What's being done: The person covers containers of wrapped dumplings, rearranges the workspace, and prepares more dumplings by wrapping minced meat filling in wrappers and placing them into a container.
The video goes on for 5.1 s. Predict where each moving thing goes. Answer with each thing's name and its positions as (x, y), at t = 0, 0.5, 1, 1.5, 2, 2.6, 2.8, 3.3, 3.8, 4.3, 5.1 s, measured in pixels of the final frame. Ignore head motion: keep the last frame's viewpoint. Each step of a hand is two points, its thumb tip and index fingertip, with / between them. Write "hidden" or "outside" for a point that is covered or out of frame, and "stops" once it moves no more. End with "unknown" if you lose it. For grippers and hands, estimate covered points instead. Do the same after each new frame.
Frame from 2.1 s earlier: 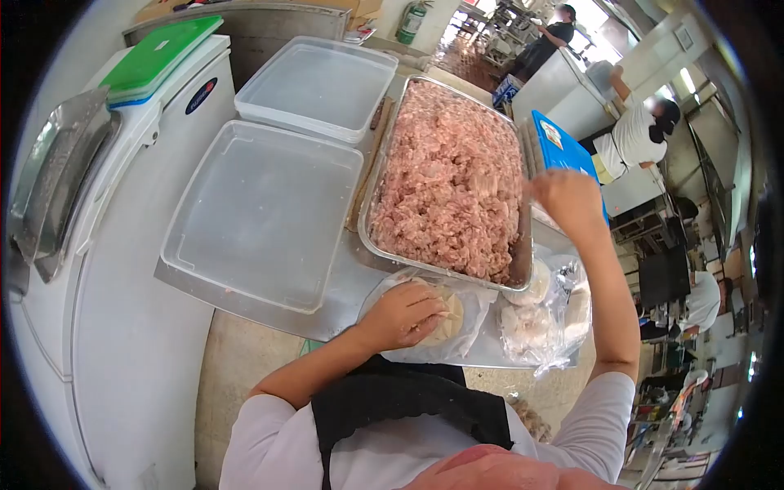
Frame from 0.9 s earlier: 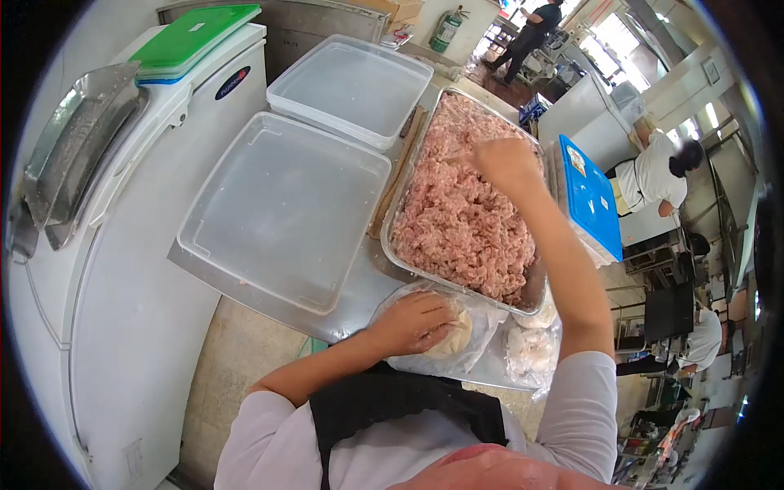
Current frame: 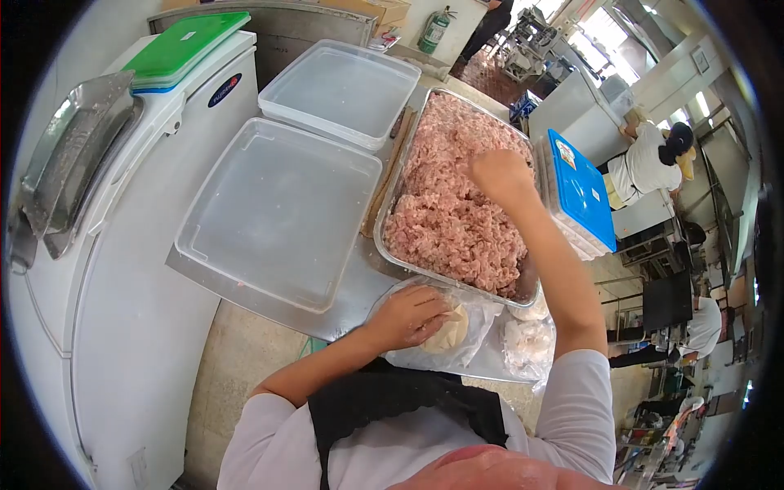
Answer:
wooden-handled spreading knife: (466, 167) (449, 238) (474, 187) (496, 173) (483, 219) (438, 193) (431, 232) (432, 146) (462, 239) (511, 273) (517, 195)
right hand: (477, 174)/(485, 177) (469, 254)/(475, 253) (488, 194)/(490, 191) (503, 177)/(521, 181) (493, 223)/(508, 223) (462, 209)/(461, 209) (446, 243)/(454, 241) (456, 147)/(458, 148) (478, 248)/(483, 246) (523, 277)/(538, 278) (537, 204)/(552, 211)

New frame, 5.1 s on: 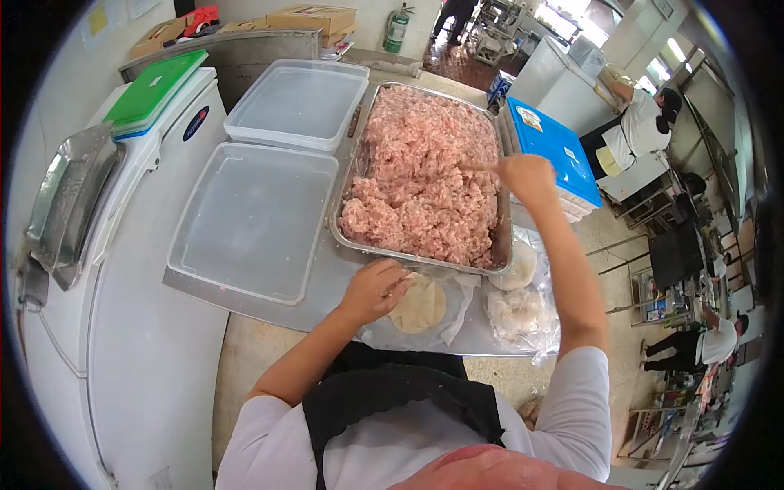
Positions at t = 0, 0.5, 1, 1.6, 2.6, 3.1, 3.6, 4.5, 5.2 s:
wooden-handled spreading knife: (480, 167) (491, 232) (487, 185) (506, 202) (495, 241) (502, 244) stops
left hand: (408, 283)/(406, 277) (405, 286)/(405, 278) (406, 291)/(404, 282) (404, 290)/(403, 283) (370, 286)/(370, 252) unknown
right hand: (493, 168)/(512, 173) (492, 231)/(512, 226) (499, 187)/(510, 193) (520, 198)/(540, 197) (503, 244)/(504, 243) (544, 221)/(555, 199) (531, 204)/(541, 182) (519, 214)/(526, 194) (531, 241)/(541, 225)

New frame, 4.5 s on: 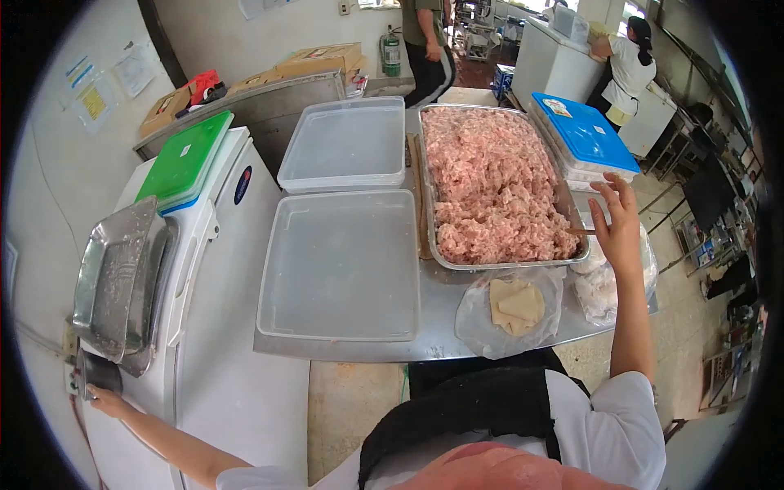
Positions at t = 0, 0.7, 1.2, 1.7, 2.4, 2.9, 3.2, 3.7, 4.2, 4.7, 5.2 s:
steel mug: (102, 375) (94, 385) (385, 301) (586, 273) (673, 253) (709, 286) (709, 293) (708, 297) (707, 304) (676, 306) (572, 261)
steel mug lid with red knob: (83, 372) (72, 377) (340, 275) (644, 262) (685, 225) hidden hidden hidden hidden (685, 196) (618, 251)
left hand: (85, 379)/(95, 392) (80, 403)/(83, 400) (264, 348)/(256, 314) (569, 280)/(561, 275) (651, 336)/(639, 319) (696, 350)/(683, 325) (694, 350)/(682, 328) (685, 364)/(674, 349) (674, 376)/(667, 364) (640, 363)/(632, 354) (543, 286)/(538, 281)
right hand: (595, 202)/(598, 183) (607, 221)/(612, 205) (617, 250)/(622, 228) (636, 274)/(640, 242) (691, 242)/(688, 229) (683, 247)/(681, 241) (676, 250)/(676, 239) (665, 248)/(666, 237) (665, 252)/(665, 241) (695, 235)/(694, 220) (628, 256)/(631, 230)

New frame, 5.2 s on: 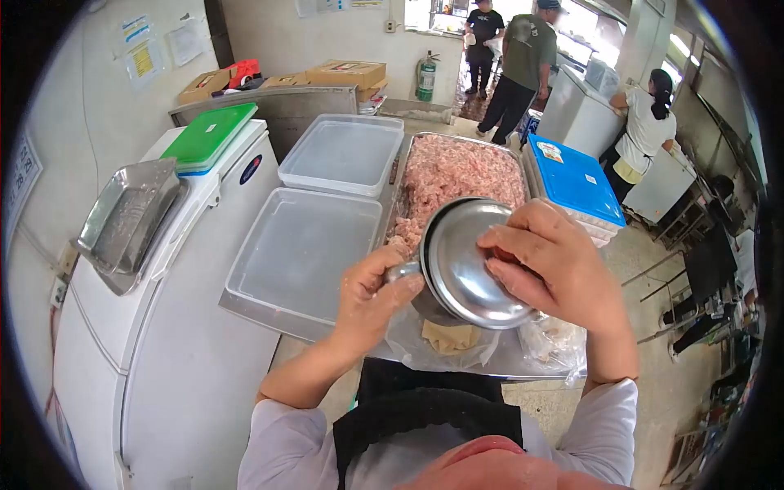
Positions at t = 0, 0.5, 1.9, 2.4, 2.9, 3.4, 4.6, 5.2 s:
wooden-handled spreading knife: (531, 269) (531, 269) (531, 269) (531, 269) (531, 269) (531, 269) (518, 261) (507, 284)
steel mug: (463, 274) (286, 253) (95, 289) stops
steel mug lid with red knob: (484, 262) (274, 235) (81, 284) stops
dumpling wrapper with meat filling: hidden hidden hidden hidden hidden hidden (454, 321) (474, 324)
left hand: (412, 282)/(410, 277) (237, 276)/(232, 267) (82, 297)/(92, 301) (125, 324)/(130, 320) (410, 309)/(403, 292) (453, 335)/(456, 325) (455, 309)/(462, 304) (475, 312)/(481, 309)
right hand: (497, 269)/(496, 242) (485, 246)/(482, 189) (541, 222)/(539, 199) (554, 236)/(551, 215) (542, 288)/(548, 269) (504, 327)/(509, 318) (523, 262)/(528, 257) (511, 282)/(518, 286)

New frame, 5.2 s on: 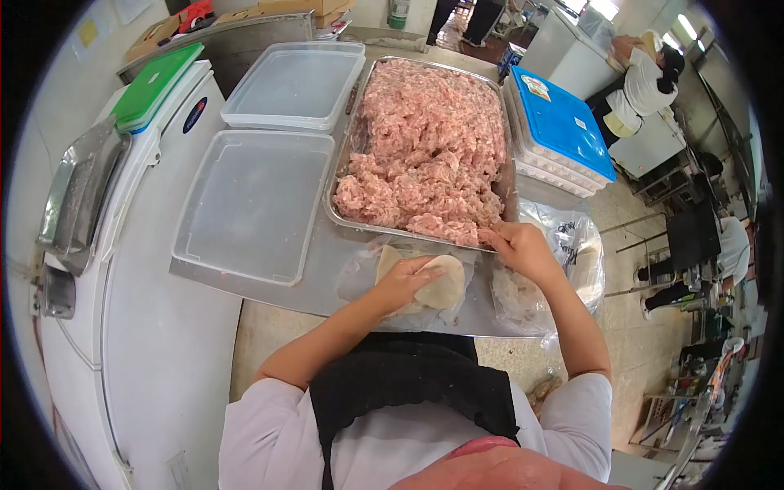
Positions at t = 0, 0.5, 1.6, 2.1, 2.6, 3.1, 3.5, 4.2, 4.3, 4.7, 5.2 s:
wooden-handled spreading knife: (480, 236) (444, 161) (512, 200) (463, 181) (476, 189) (437, 178) (440, 197) (450, 202) (448, 199) (474, 194) (472, 195)
dumpling wrapper with meat filling: (441, 282) (434, 173) (397, 163) (393, 158) (419, 168) (426, 192) (403, 186) (413, 181) (417, 183) (408, 176) (418, 182)
left hand: (442, 270)/(450, 263) (383, 140)/(424, 133) (363, 137)/(393, 138) (365, 120)/(395, 127) (436, 199)/(435, 151) (453, 214)/(452, 183) (430, 214)/(430, 184) (437, 208)/(441, 185) (431, 208)/(435, 181) (422, 202)/(414, 174) (431, 203)/(428, 178)
right hand: (485, 235)/(493, 239) (470, 203)/(465, 188) (527, 209)/(524, 207) (500, 205)/(499, 188) (514, 222)/(509, 207) (489, 209)/(481, 228) (502, 223)/(497, 208) (493, 230)/(486, 216) (490, 223)/(484, 209) (507, 217)/(506, 207) (510, 224)/(511, 208)

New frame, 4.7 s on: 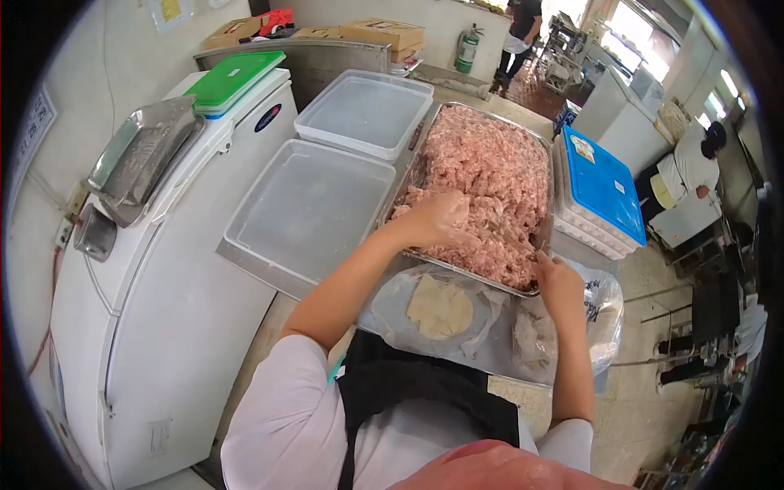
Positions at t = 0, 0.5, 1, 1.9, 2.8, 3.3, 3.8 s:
wooden-handled spreading knife: (512, 240) (510, 240) (546, 198) (558, 222) (558, 219) (555, 221) (556, 227)
dumpling wrapper with meat filling: (457, 214) (465, 221) (440, 206) (364, 201) (359, 195) (353, 194) (357, 169)
left hand: (466, 239)/(463, 213) (474, 241)/(475, 218) (457, 226)/(454, 205) (384, 200)/(371, 198) (383, 192)/(371, 192) (379, 192)/(365, 191) (363, 181)/(357, 156)
right hand: (537, 265)/(538, 256) (539, 269)/(542, 256) (560, 223)/(558, 216) (551, 237)/(557, 241) stops

